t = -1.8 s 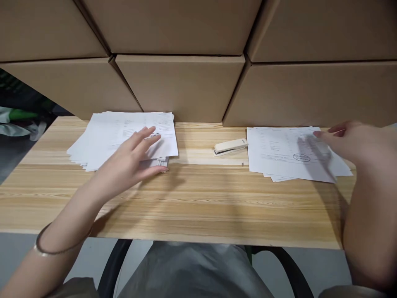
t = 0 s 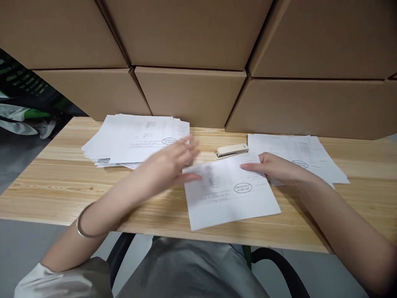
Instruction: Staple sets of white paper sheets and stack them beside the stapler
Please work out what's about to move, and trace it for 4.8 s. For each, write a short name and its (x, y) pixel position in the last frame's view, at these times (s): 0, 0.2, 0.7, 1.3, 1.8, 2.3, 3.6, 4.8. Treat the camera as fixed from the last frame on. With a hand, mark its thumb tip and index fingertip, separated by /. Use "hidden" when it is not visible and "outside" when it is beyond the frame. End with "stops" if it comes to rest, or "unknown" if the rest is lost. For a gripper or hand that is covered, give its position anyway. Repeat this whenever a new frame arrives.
printed stamped paper sheet: (230, 190) (232, 187) (225, 187) (220, 183) hidden hidden hidden hidden
printed stamped paper sheet: (148, 139) (148, 139) (151, 139) (147, 138) (216, 183) (238, 186) (239, 181) (237, 181)
left hand: (201, 179)/(203, 155) (176, 166)/(176, 143) (174, 164)/(177, 149) (156, 134)/(158, 132) (237, 209)/(245, 187) (229, 203)/(231, 172) (199, 154)/(207, 164) (206, 158)/(206, 163)
right hand: (238, 170)/(257, 177) (241, 166)/(249, 175) (241, 169)/(262, 179) (235, 168)/(237, 175) unknown

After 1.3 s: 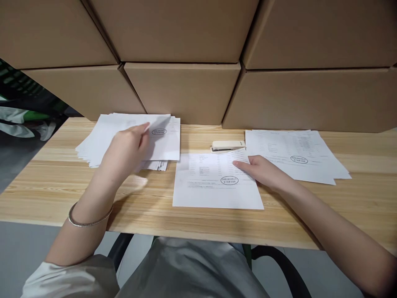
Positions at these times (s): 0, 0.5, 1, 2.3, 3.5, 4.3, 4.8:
printed stamped paper sheet: (140, 137) (209, 182) (230, 185) (234, 178) (232, 178) (230, 179) (229, 200)
left hand: (148, 133)/(152, 131) (232, 207)/(240, 185) (224, 201)/(225, 170) (193, 152)/(202, 162) (200, 156)/(202, 161) (198, 154)/(204, 158) (208, 167)/(207, 169)

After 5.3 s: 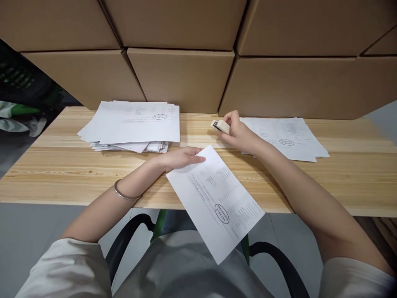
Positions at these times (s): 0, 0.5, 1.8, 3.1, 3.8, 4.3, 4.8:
cream stapler: (223, 127) (216, 155) hidden (217, 144) (221, 146) (224, 148) (224, 148)
printed stamped paper sheet: (215, 200) (195, 207) (191, 193) (208, 185) (225, 137) (284, 138) (284, 143)
left hand: (211, 160)/(214, 163) (204, 170)/(202, 175) (214, 165)/(199, 172) (204, 141)/(198, 149) (178, 115)/(177, 122) (170, 146)/(166, 120) (164, 129)/(166, 127)
right hand: (219, 137)/(220, 123) (206, 147)/(224, 158) (201, 149)/(212, 162) (215, 125)/(213, 139) (256, 114)/(257, 122) (295, 128)/(308, 133) (250, 116)/(255, 129)

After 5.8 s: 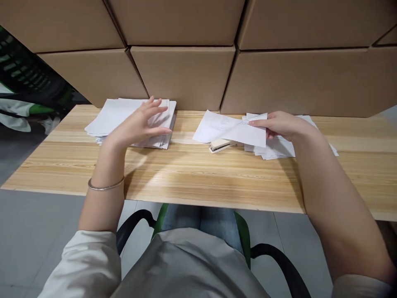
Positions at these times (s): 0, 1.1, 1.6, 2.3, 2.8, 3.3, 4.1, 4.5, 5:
cream stapler: (222, 146) hidden hidden hidden hidden hidden (223, 142) (221, 141) (213, 149)
printed stamped paper sheet: (230, 129) hidden (201, 155) hidden hidden hidden hidden hidden hidden
blank white paper sheet: (131, 118) (139, 117) (200, 137) (226, 133) (236, 140) (224, 142) (208, 190) (203, 198) (198, 201)
left hand: (173, 133)/(171, 109) (158, 109)/(155, 111) (221, 158)/(230, 154) (199, 128)/(200, 130) (194, 143)/(196, 138) (193, 134)/(195, 138) (202, 156)/(196, 166) (203, 162)/(199, 169) (201, 165)/(198, 171)

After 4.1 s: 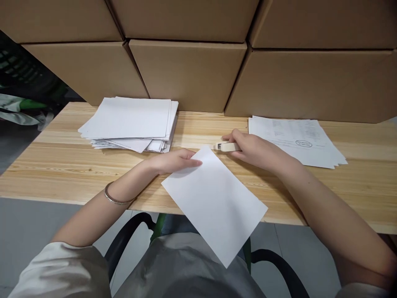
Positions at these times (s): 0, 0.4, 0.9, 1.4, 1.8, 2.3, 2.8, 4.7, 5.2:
cream stapler: (228, 147) (227, 146) (218, 155) (217, 159) (216, 159) (218, 159) (225, 147) (235, 145) (235, 145)
blank white paper sheet: (215, 203) (209, 213) (204, 216) (201, 220) (201, 219) (207, 201) (210, 201) hidden (295, 139)
left hand: (206, 164)/(199, 174) (208, 170)/(203, 177) (206, 173)/(202, 179) (203, 174)/(202, 181) (206, 173)/(197, 177) (219, 169)/(211, 170) (214, 163)/(215, 162) (156, 140)/(155, 115) (154, 137)/(155, 118)
right hand: (232, 152)/(228, 145) (223, 152)/(217, 140) (213, 141)/(216, 157) (211, 148)/(219, 161) (211, 148)/(221, 161) (213, 144)/(223, 157) (221, 130)/(224, 146) unknown

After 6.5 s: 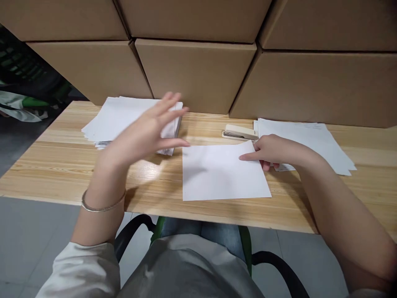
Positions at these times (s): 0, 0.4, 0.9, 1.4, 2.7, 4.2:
blank white paper sheet: (223, 172) (223, 174) (223, 174) (223, 174) (225, 176) (244, 142)
blank white paper sheet: (131, 116) (131, 116) (136, 119) (207, 151) (220, 170) (246, 138)
left hand: (192, 150)/(194, 118) (161, 141)/(159, 122) (157, 122)/(159, 124) (226, 179)/(236, 172) (194, 167)/(184, 165) (203, 145)/(206, 140)
right hand: (241, 160)/(262, 164) (242, 155)/(278, 174) (240, 152)/(267, 172) (238, 133)/(239, 153) (261, 156)/(256, 156) (259, 152)/(254, 146)

